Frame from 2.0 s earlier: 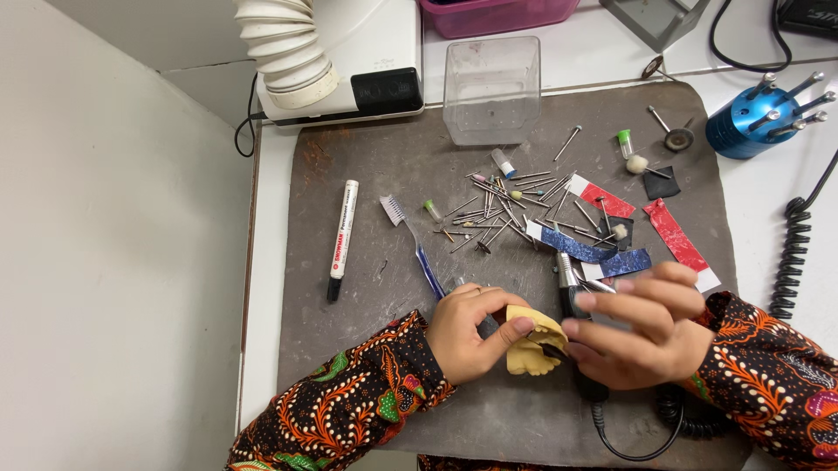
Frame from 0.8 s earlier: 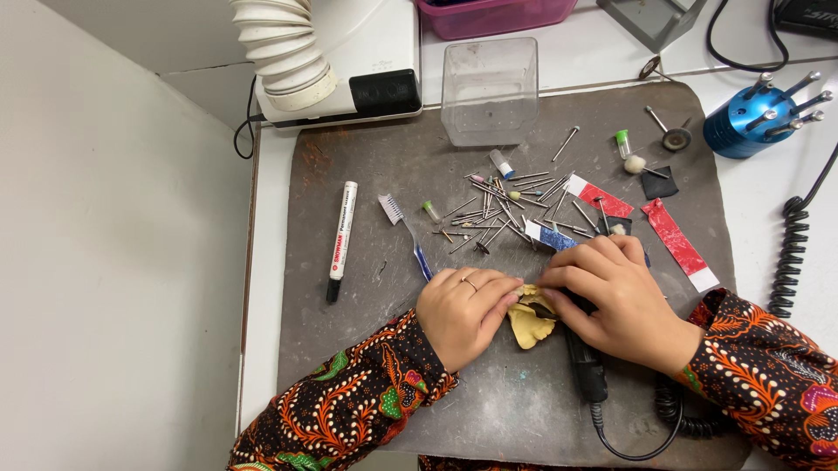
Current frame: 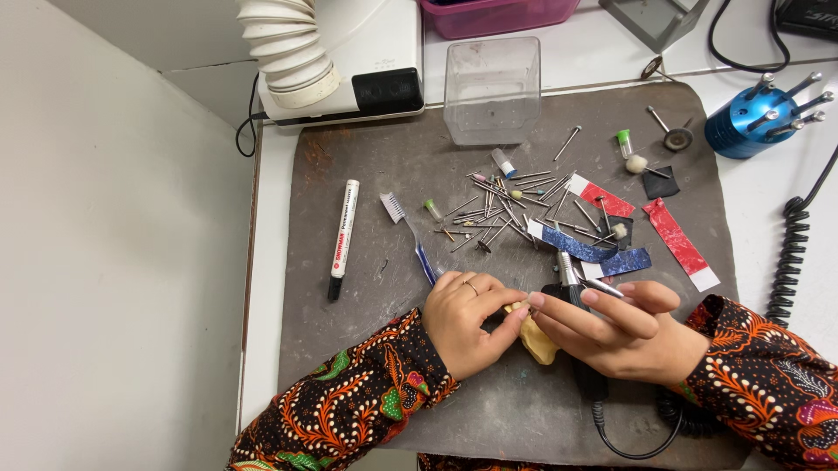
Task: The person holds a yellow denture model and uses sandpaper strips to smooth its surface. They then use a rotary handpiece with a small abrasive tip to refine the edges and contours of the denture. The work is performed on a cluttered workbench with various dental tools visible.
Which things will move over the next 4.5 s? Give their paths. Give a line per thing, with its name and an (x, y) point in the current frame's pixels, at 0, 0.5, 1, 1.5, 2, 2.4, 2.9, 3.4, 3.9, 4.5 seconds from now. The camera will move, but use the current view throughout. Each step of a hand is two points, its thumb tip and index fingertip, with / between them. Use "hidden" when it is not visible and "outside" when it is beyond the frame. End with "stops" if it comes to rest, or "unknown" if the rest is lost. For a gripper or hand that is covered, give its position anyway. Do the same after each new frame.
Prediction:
black sandpaper piece: (555, 293) (530, 293) (536, 294) (546, 291) (546, 292) (547, 295) (546, 302) (543, 295) (541, 293) (531, 304)
left hand: (522, 312)/(520, 300) (522, 313)/(518, 305) (524, 314)/(521, 304) (526, 313)/(519, 305) (525, 314)/(519, 303) (519, 318)/(520, 303) (518, 314)/(521, 300) (521, 320)/(514, 304) (520, 317)/(517, 302) (518, 301)/(519, 279)
right hand: (547, 316)/(533, 309) (555, 318)/(539, 305) (539, 326)/(542, 303) (562, 321)/(541, 306) (548, 317)/(545, 302) (548, 322)/(545, 311) (564, 316)/(540, 312) (554, 323)/(533, 306) (572, 325)/(542, 312) (564, 322)/(543, 310)

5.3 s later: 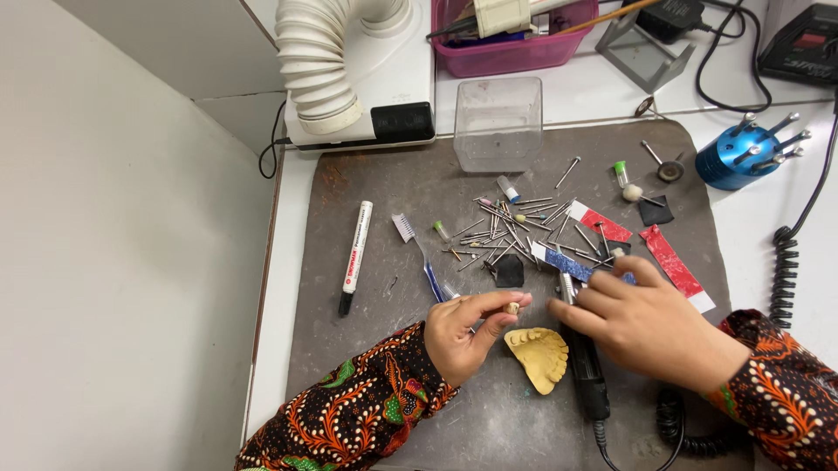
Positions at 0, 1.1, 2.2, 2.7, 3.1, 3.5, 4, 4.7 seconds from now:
small ivory denture tooth piece: (512, 307) (487, 287) (511, 300) stops
black rotary handpiece: (583, 351) (650, 317) (631, 334) (632, 339) stops
left hand: (514, 318)/(519, 294) (488, 295)/(488, 275) (508, 309)/(507, 290) (509, 311)/(506, 294) stops
right hand: (595, 326)/(546, 300) (582, 292)/(580, 253) (574, 327)/(563, 297) (576, 335)/(563, 303) stops

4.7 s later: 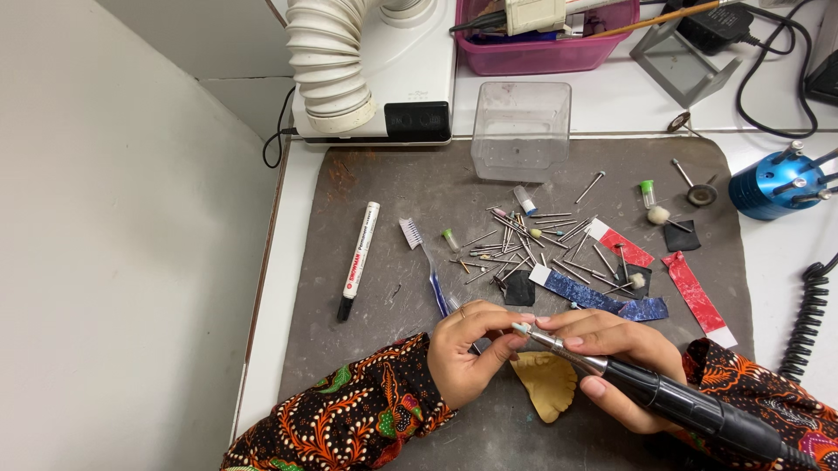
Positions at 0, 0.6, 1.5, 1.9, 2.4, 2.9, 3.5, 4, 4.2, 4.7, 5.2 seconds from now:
right hand: (587, 378)/(576, 343) (589, 378)/(575, 344) (600, 362)/(588, 330) (598, 375)/(584, 343) (596, 379)/(585, 345) (594, 380)/(583, 346) (596, 385)/(586, 350) (594, 386)/(584, 352) (596, 389)/(584, 355) (597, 388)/(586, 354) (600, 381)/(592, 344)

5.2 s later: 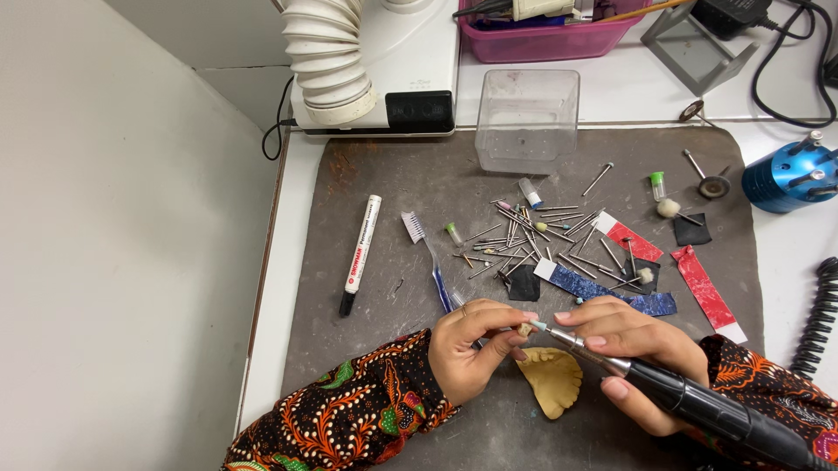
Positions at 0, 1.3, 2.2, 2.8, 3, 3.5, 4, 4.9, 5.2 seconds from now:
black rotary handpiece: (666, 389) (664, 392) (660, 396) (660, 398) (660, 396) (666, 389) (660, 399) stops
left hand: (520, 336)/(528, 316) (522, 338)/(528, 318) (527, 346)/(536, 328) stops
right hand: (607, 379)/(600, 342) (604, 382)/(597, 345) (602, 386)/(592, 349) (603, 392)/(592, 353) (604, 385)/(594, 348) (608, 381)/(600, 343) (601, 396)/(589, 356) stops

